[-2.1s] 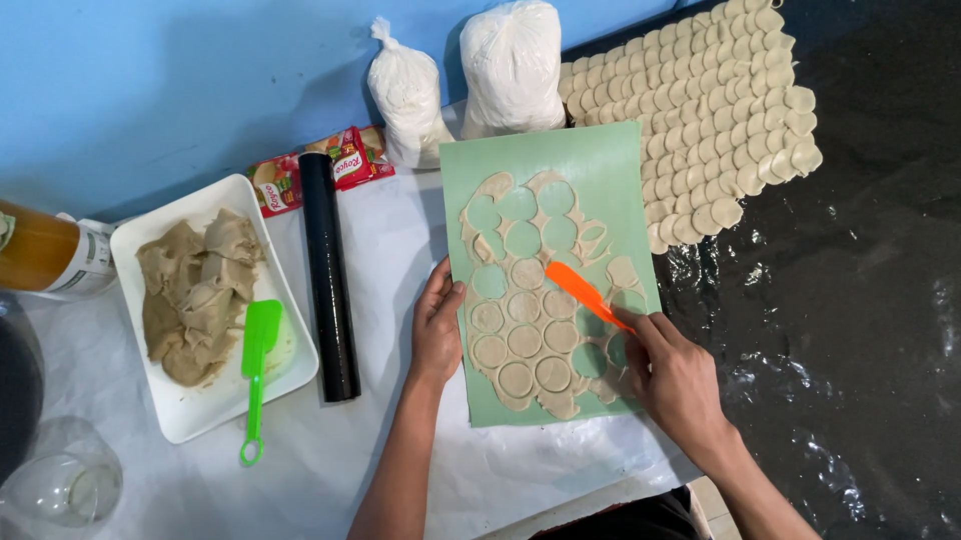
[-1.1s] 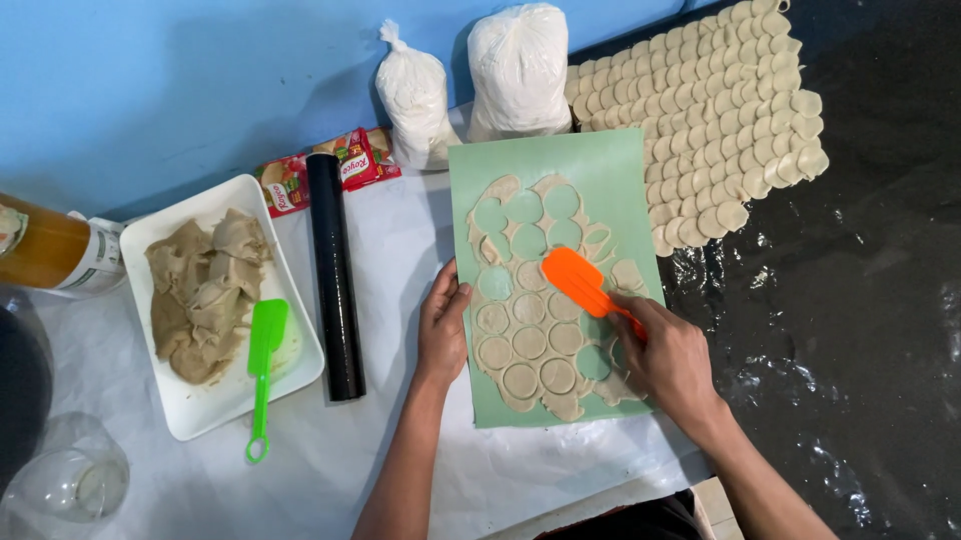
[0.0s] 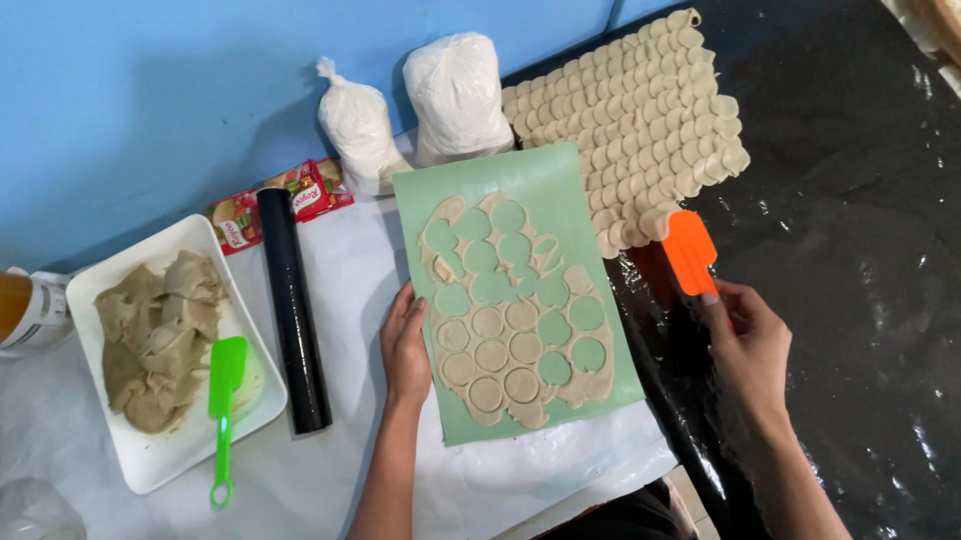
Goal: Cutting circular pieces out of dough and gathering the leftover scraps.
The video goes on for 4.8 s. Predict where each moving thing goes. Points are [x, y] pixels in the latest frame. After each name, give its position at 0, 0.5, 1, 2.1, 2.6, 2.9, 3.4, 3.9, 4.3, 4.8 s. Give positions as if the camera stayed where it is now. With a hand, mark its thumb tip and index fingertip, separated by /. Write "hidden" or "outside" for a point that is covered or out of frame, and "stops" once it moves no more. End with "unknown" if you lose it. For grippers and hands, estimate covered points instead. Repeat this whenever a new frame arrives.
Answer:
orange spatula: [698, 276] [722, 250] [724, 243] [621, 291] [626, 313] [632, 292] [613, 287] stops
round dough piece: [655, 224] [681, 205] stops
left hand: [421, 303]/[421, 276] [419, 299]/[416, 276] [409, 302]/[414, 282] [407, 309]/[393, 281] [408, 310]/[391, 281] [411, 311]/[392, 281] [408, 315]/[386, 285] [488, 394]/[454, 356] [445, 385]/[425, 364] [403, 299]/[409, 296]
right hand: [707, 297]/[706, 286] [735, 266]/[739, 256] [734, 289]/[736, 256] [640, 327]/[640, 302] [646, 342]/[649, 317] [655, 315]/[656, 296] [642, 302]/[640, 286] stops

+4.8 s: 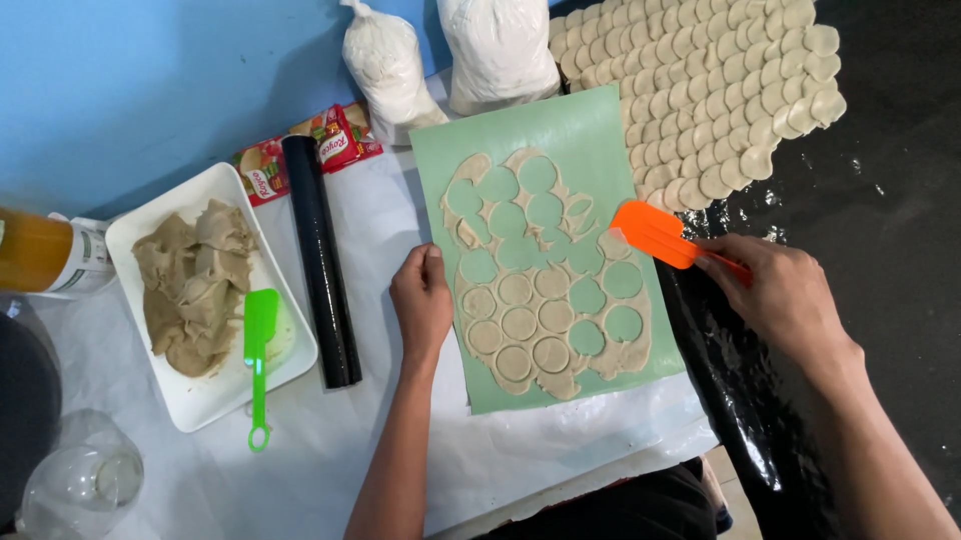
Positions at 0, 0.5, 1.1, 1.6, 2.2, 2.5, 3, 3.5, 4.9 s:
orange spatula: [673, 246] [673, 243] [671, 243] [670, 255] [653, 211] [626, 267] [587, 277] [621, 296] [601, 312]
small dough scrap: [614, 243] [614, 243] [614, 243] [610, 239] [608, 215] [602, 221] stops
right hand: [705, 264]/[707, 243] [704, 266]/[704, 245] [702, 264]/[704, 245] [704, 271]/[700, 262] [705, 253]/[688, 217] [676, 306]/[658, 264] [655, 324]/[613, 280] [670, 341]/[649, 300] [648, 345]/[638, 320]

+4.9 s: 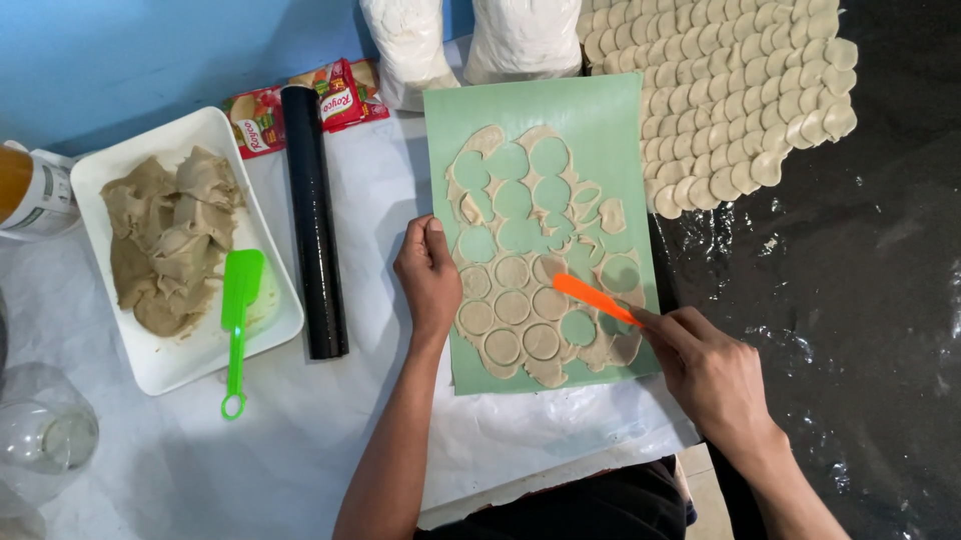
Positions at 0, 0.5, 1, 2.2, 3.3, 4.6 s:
orange spatula: [605, 303] [630, 299] [615, 279] [812, 201] [598, 275] [588, 288]
round dough piece: [548, 268] [548, 268] [548, 268] [783, 149] hidden hidden
right hand: [651, 339]/[643, 314] [666, 336]/[662, 310] [644, 309]/[642, 284] [832, 228]/[833, 220] [632, 305]/[632, 284] [645, 311]/[629, 285]

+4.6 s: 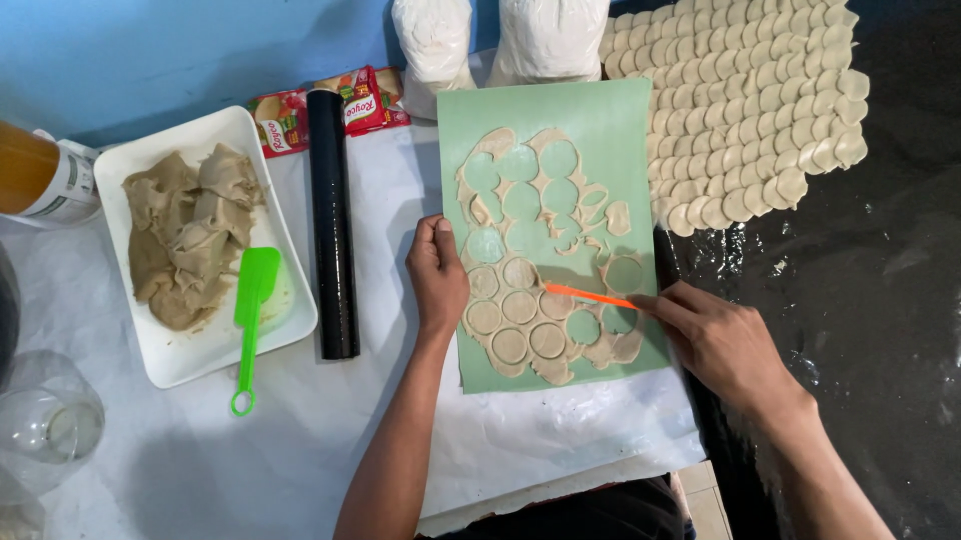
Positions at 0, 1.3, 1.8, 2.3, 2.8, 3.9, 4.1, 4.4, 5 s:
orange spatula: [601, 299] [603, 271] [577, 280] [600, 273] [812, 246] [852, 236] [793, 248] [755, 250] [552, 297]
round dough piece: [518, 273] [518, 273] [518, 273] [543, 244] [791, 182] hidden hidden hidden hidden
right hand: [658, 324]/[642, 297] [640, 302]/[637, 280] [613, 299]/[610, 286] [629, 295]/[619, 298] [821, 275]/[816, 271] [837, 278]/[869, 259] [775, 290]/[804, 275] [726, 296]/[747, 281] [586, 330]/[586, 308]

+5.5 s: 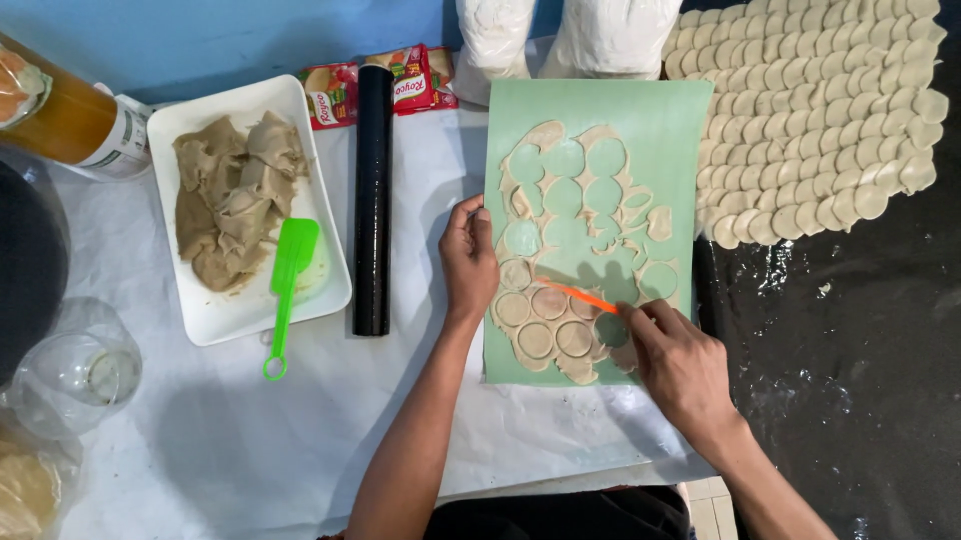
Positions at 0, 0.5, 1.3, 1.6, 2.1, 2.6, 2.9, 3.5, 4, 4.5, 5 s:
orange spatula: [592, 300] [582, 299] [583, 281] [567, 284] [615, 287] [928, 267] [929, 258] outside [625, 300] [571, 305] [565, 306]
green mat with cut dough sheet: [592, 234] [591, 233] [594, 231] [592, 231] [589, 239] [575, 232] [574, 236] [573, 234] [591, 215] [592, 204] [590, 204]
round dough piece: [515, 274] [515, 274] [515, 274] [515, 274] [553, 256] [902, 199] [900, 191] hidden hidden hidden hidden
left hand: [484, 213]/[491, 200] [485, 213]/[491, 200] [484, 213]/[492, 200] [482, 214]/[492, 201] [488, 214]/[497, 200] [491, 211]/[497, 198] [491, 212]/[497, 199] [482, 211]/[490, 199] [482, 194]/[490, 182] stops
right hand: [635, 334]/[623, 306] [621, 340]/[623, 315] [610, 308]/[615, 291] [596, 303]/[603, 289] [646, 308]/[643, 310] [933, 295]/[926, 299] [940, 280]/[936, 284] [959, 307]/outside [663, 332]/[666, 309] [603, 338]/[606, 318] [594, 337]/[597, 319]

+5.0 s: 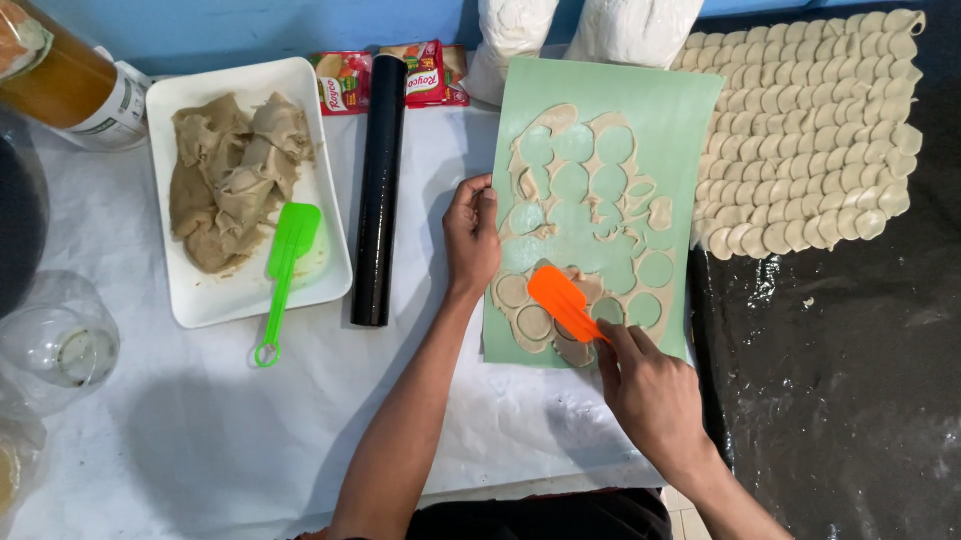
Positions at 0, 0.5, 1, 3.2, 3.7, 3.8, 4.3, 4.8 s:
orange spatula: [572, 314] [569, 314] [567, 320] hidden hidden hidden [960, 328] [898, 313]
green mat with cut dough sheet: [595, 214] [596, 216] [596, 217] [621, 239] [621, 239] [621, 239] [593, 237] [589, 231]

